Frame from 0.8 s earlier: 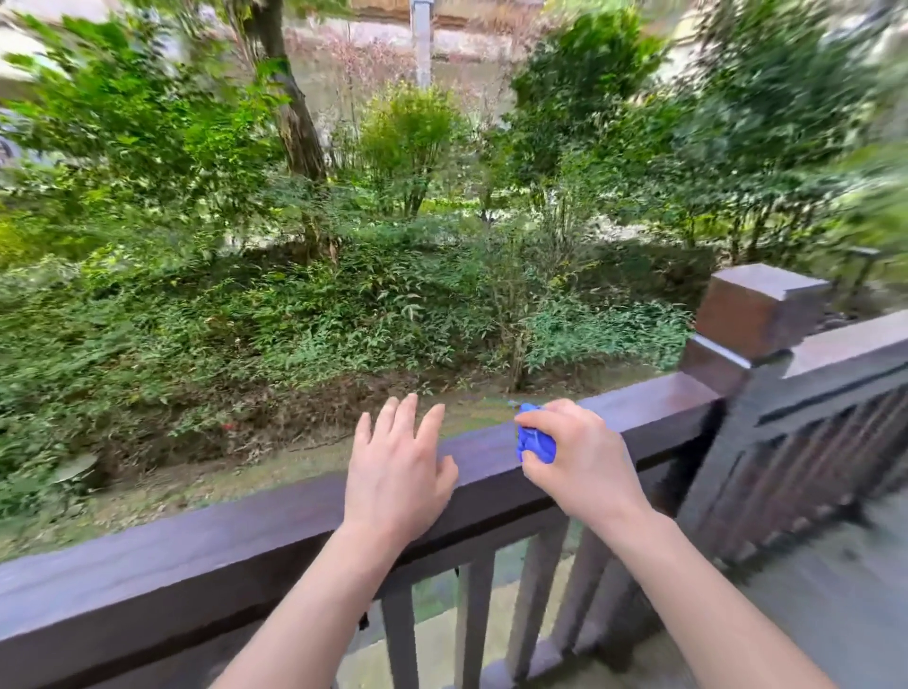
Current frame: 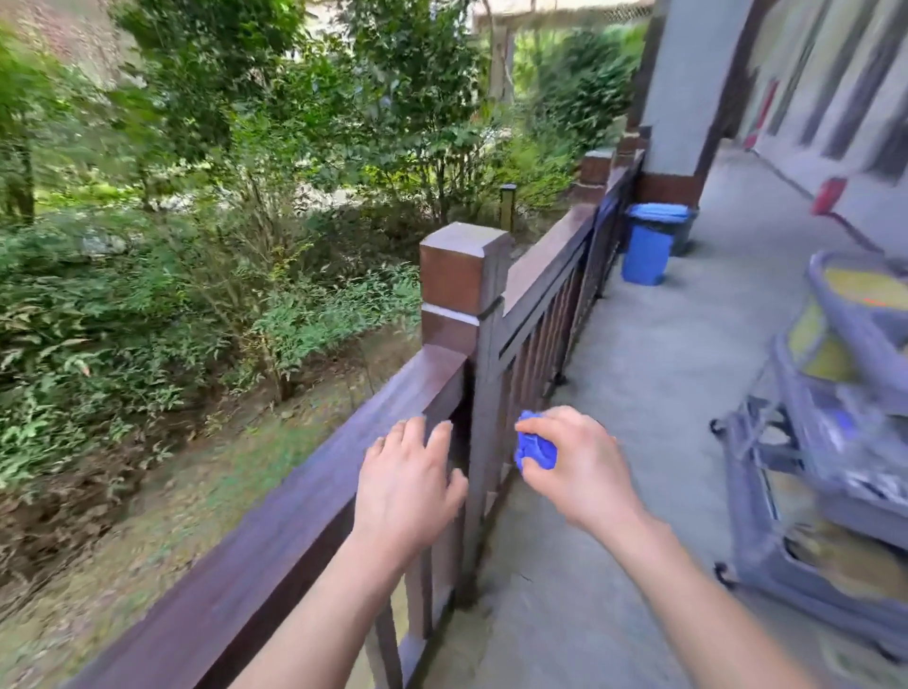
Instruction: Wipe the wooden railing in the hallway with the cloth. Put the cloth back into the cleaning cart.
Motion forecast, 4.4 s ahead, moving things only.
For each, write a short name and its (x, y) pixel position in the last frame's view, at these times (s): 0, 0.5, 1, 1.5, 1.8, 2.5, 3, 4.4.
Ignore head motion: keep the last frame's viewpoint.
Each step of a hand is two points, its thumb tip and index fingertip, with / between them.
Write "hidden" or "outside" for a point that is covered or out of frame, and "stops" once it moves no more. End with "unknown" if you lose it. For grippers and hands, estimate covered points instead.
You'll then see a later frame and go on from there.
blue cloth: (533, 443) (665, 393) (709, 343) (724, 299) (752, 292) (792, 264) (845, 272) (882, 295)
left hand: (454, 474)/(441, 434) (587, 397)/(577, 376) (648, 343)/(638, 327) (674, 298)/(669, 290) (702, 287)/(698, 279) (750, 261)/(751, 257) (808, 261)/(817, 259) (853, 293)/(862, 300)
right hand: (532, 464)/(518, 433) (662, 402)/(649, 380) (705, 350)/(696, 335) (719, 302)/(716, 292) (746, 295)/(744, 286) (786, 266)/(788, 260) (835, 275)/(843, 268) (867, 293)/(894, 294)

